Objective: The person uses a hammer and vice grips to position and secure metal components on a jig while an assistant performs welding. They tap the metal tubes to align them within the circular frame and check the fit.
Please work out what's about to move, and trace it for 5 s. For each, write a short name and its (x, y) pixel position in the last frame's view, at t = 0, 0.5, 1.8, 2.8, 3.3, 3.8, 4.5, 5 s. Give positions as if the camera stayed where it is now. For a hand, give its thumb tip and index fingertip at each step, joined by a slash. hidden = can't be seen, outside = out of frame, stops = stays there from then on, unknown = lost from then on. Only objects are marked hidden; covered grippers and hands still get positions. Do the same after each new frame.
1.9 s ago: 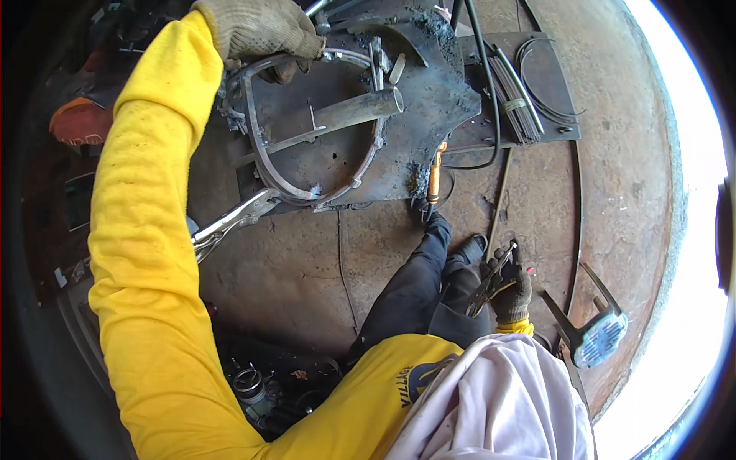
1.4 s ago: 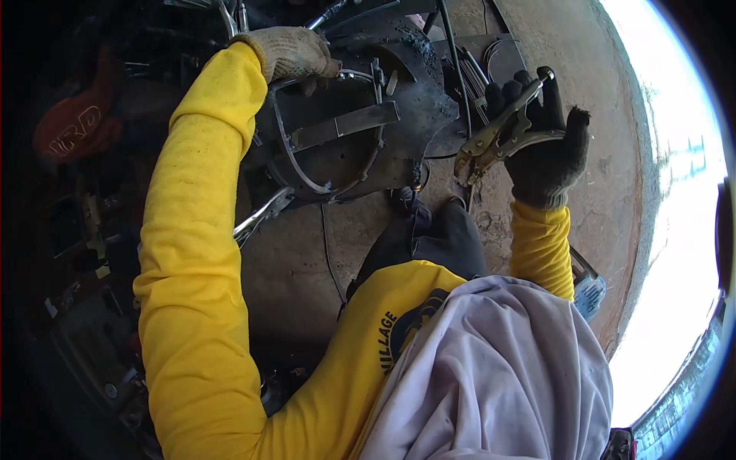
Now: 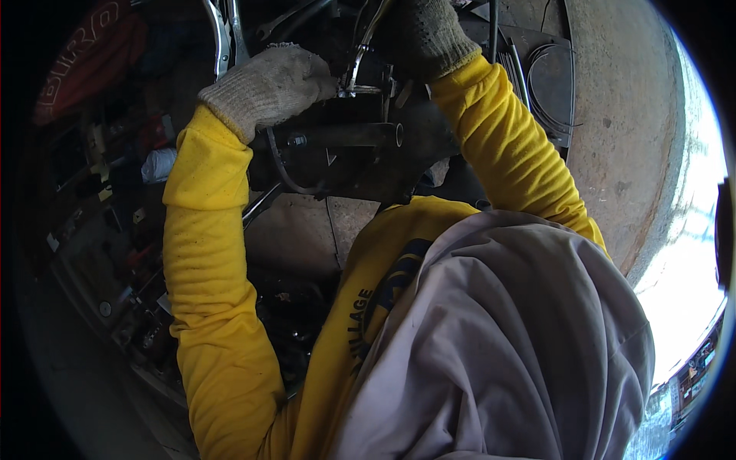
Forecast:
metal locking pliers (vice grips): (363, 44) (360, 48) (347, 39) (336, 49) (334, 77) (325, 55) (325, 56) (329, 51)
left hand: (320, 96)/(318, 92) (330, 87)/(325, 79) (300, 84)/(302, 77) (302, 89)/(299, 75) (349, 27)/(339, 18) (282, 109)/(296, 83) (283, 116)/(298, 96) (299, 98)/(305, 90)

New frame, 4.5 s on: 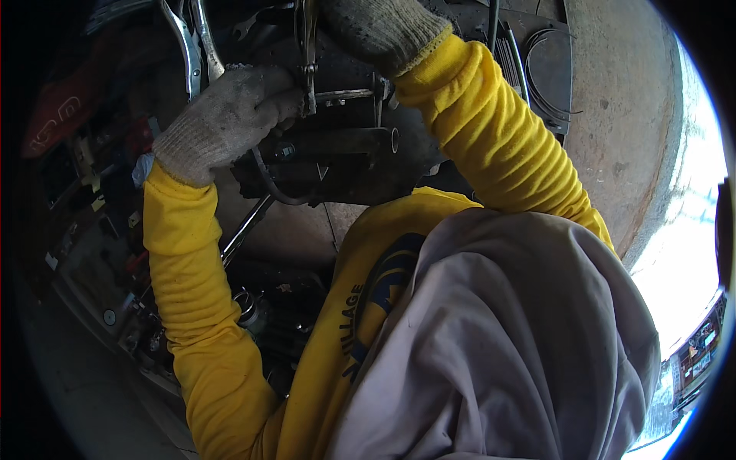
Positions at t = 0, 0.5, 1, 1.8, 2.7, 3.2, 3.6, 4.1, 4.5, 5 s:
metal locking pliers (vice grips): (308, 58) (313, 49) (312, 48) (318, 45) (325, 44) (326, 45) (326, 45) (321, 45) (316, 46) (322, 44)
left hand: (268, 123)/(283, 100) (284, 104)/(289, 93) (298, 95)/(294, 97) (302, 95)/(295, 97) (295, 95)/(291, 100) (282, 101)/(296, 82) (292, 98)/(295, 90) (298, 98)/(296, 96) (301, 96)/(296, 98) (302, 102)/(300, 96)

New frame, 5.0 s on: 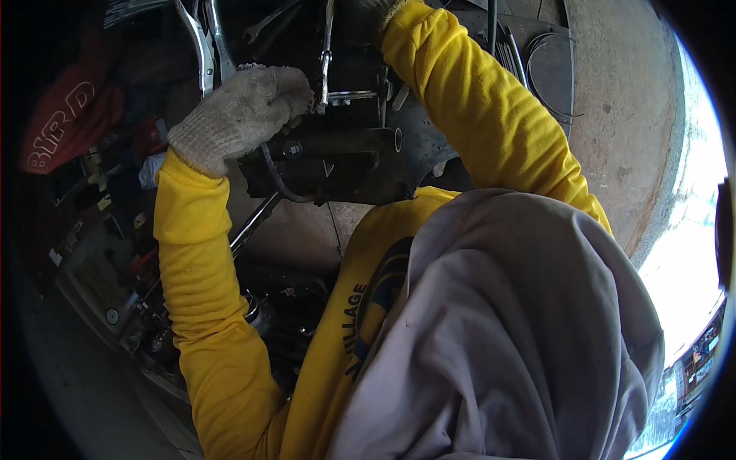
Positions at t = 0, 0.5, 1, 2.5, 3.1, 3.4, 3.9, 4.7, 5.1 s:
metal locking pliers (vice grips): (327, 52) (308, 71) (310, 75) (323, 63) (325, 65) (326, 63) stops
left hand: (308, 106)/(306, 100) (274, 129)/(296, 109) (272, 129)/(295, 111) (281, 125)/(293, 108) (283, 128)/(297, 104) (290, 93)/(292, 78) (292, 112)/(297, 96) (293, 115)/(295, 98) (302, 100)/(306, 98)
right hand: outside (291, 2)/outside outside outside outside outside outside outside outside

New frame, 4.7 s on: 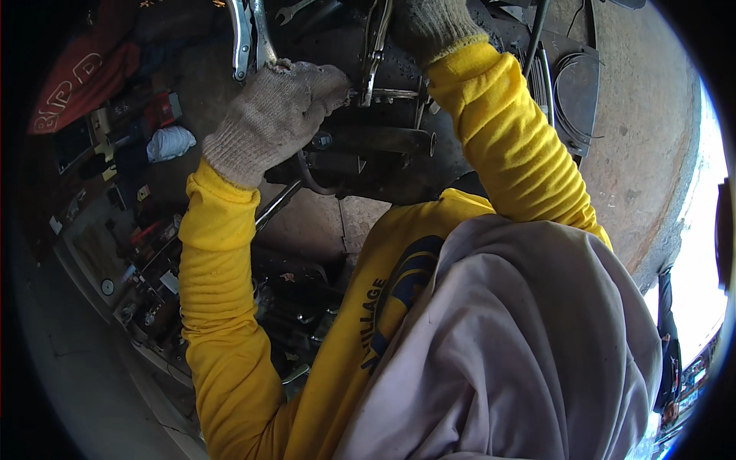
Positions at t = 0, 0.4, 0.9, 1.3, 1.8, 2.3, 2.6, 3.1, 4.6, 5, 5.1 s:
left hand: (329, 102)/(333, 84) (341, 87)/(344, 86) (351, 90)/(341, 93) (351, 92)/(339, 95) (350, 88)/(340, 93) (346, 90)/(337, 96) (345, 84)/(337, 90) (345, 97)/(343, 90) (315, 49)/(328, 35) (307, 50)/(317, 26) (297, 45)/(307, 23)

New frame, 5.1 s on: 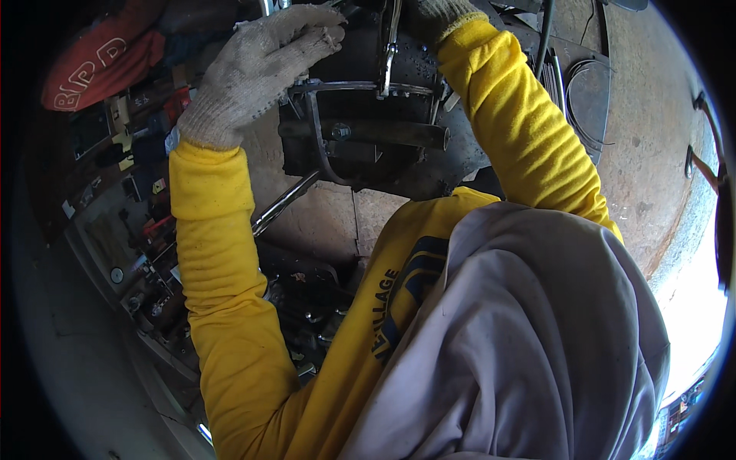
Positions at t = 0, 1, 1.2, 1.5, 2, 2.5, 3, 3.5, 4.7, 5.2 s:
left hand: (326, 36)/(335, 19) (388, 36)/(371, 27) (350, 89)/(365, 67) (340, 87)/(345, 73) (324, 92)/(332, 71) (338, 90)/(345, 72) (348, 80)/(348, 71) (346, 84)/(342, 77) (328, 103)/(333, 95) (334, 101)/(338, 93)
right hand: outside outside outside (533, 56)/(526, 36) (508, 47)/(508, 25) (526, 66)/(529, 48) (507, 107)/(508, 81) (452, 108)/(447, 72) (487, 90)/(482, 64) (447, 112)/(437, 84)

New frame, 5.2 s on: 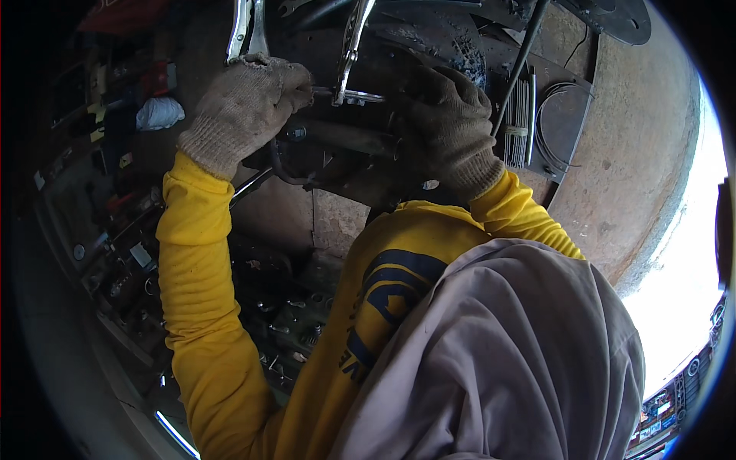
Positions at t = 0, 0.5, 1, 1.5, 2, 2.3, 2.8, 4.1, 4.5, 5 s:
dark-handled hammer: hidden hidden hidden hidden hidden hidden hidden (456, 103) (388, 113) (370, 113)
left hand: (291, 103)/(296, 94) (310, 85)/(305, 80) (326, 71)/(318, 62) (329, 74)/(321, 63) (323, 75)/(320, 65) (324, 74)/(323, 66) (325, 73)/(322, 67) (328, 64)/(329, 60) (326, 61)/(336, 50) (325, 63)/(335, 54)
right hand: (402, 122)/(396, 93) (495, 102)/(503, 77) (532, 101)/(547, 82) unknown

